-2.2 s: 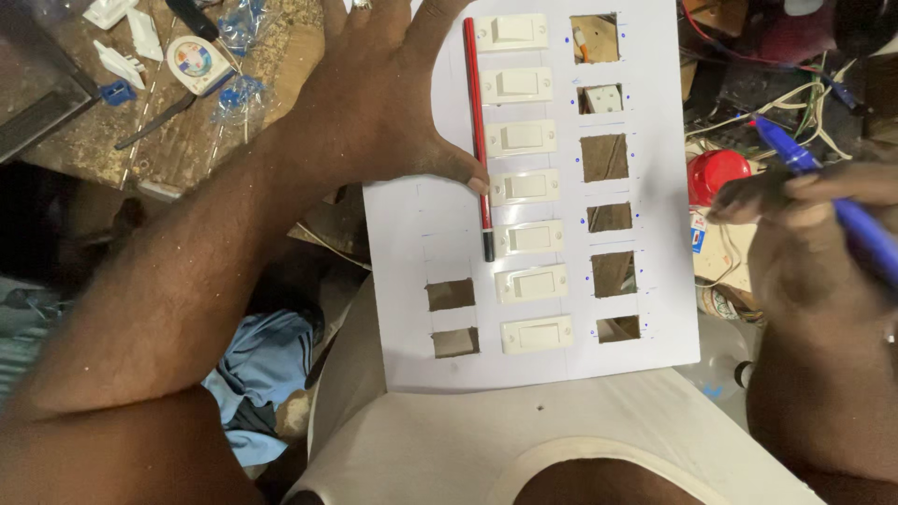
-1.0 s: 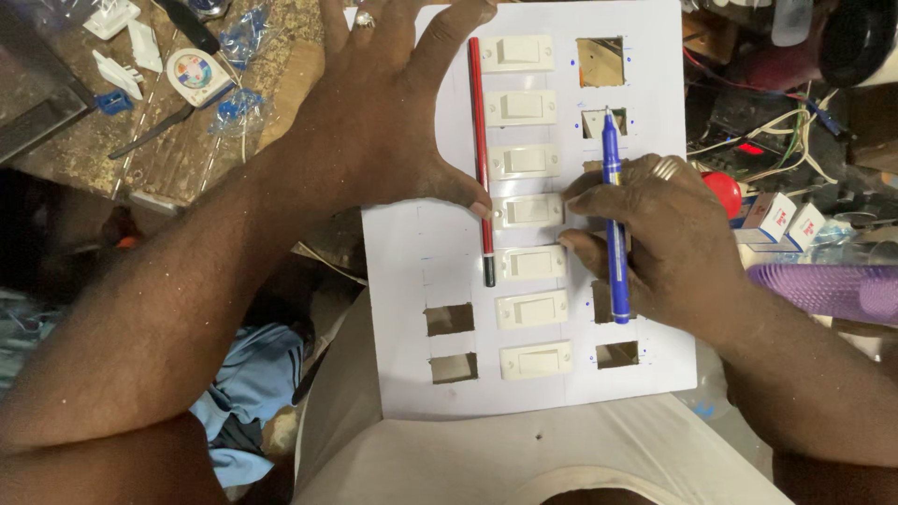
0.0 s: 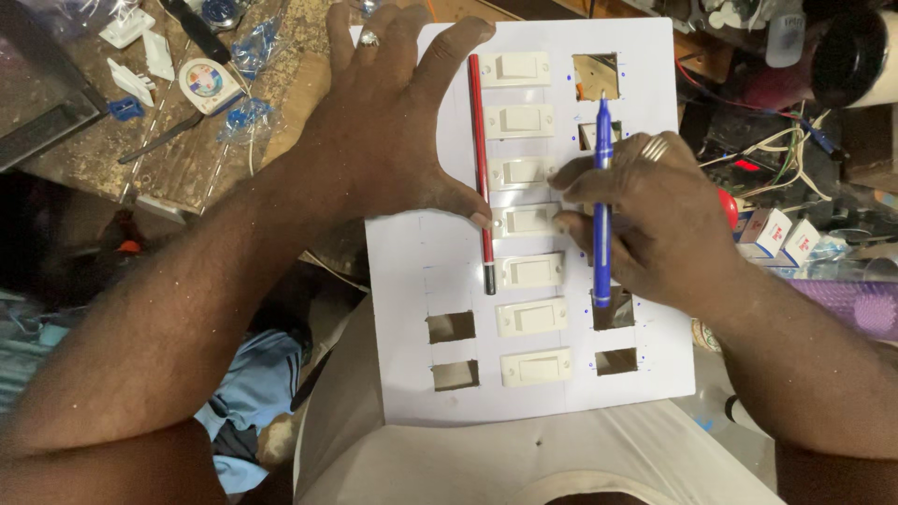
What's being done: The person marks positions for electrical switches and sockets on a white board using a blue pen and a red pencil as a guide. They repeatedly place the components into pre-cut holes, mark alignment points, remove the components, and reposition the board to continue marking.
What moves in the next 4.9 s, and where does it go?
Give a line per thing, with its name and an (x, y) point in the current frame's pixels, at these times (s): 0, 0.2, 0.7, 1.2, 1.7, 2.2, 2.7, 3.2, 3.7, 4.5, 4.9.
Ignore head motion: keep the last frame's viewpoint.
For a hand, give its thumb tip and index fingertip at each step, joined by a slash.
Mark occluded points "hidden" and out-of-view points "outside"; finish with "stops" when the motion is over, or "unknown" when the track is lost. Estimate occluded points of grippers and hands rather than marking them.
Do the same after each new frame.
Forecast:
blue pen: (602, 203) (597, 169) (570, 165) (587, 147) (567, 105) (560, 104) (556, 106) (566, 43) (564, 41) outside outside
left hand: (478, 227)/(481, 30) (482, 226)/(485, 26) (486, 228)/(485, 24) (485, 228)/(485, 26) (487, 228)/(482, 21) (486, 227)/(479, 22) (484, 226)/(479, 22) (488, 226)/(481, 17) (486, 224)/(480, 17) (486, 227)/(467, 27) (486, 226)/(458, 31)
right hand: (555, 227)/(572, 198) (558, 199)/(570, 169) (540, 200)/(542, 168) (551, 179)/(563, 143) (538, 145)/(537, 104) (533, 143)/(529, 108) (543, 141)/(532, 109) (533, 91)/(541, 47) (536, 86)/(539, 41) (581, 8)/outside (552, 21)/outside

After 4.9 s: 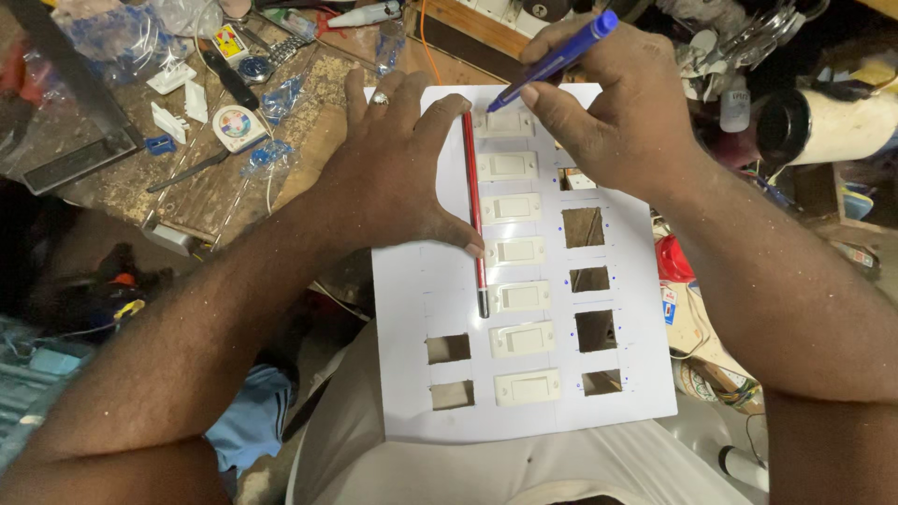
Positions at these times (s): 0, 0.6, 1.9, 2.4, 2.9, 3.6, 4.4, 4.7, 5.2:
blue pen: (553, 62) (519, 72) (509, 79) (589, 55) (585, 68) (579, 69) (533, 127) (519, 132) (516, 133)
right hand: (528, 93)/(541, 66) (510, 95)/(523, 74) (504, 99)/(509, 80) (583, 67)/(594, 50) (576, 87)/(589, 63) (573, 86)/(588, 61) (519, 146)/(532, 119) (513, 152)/(514, 126) (513, 153)/(514, 125)

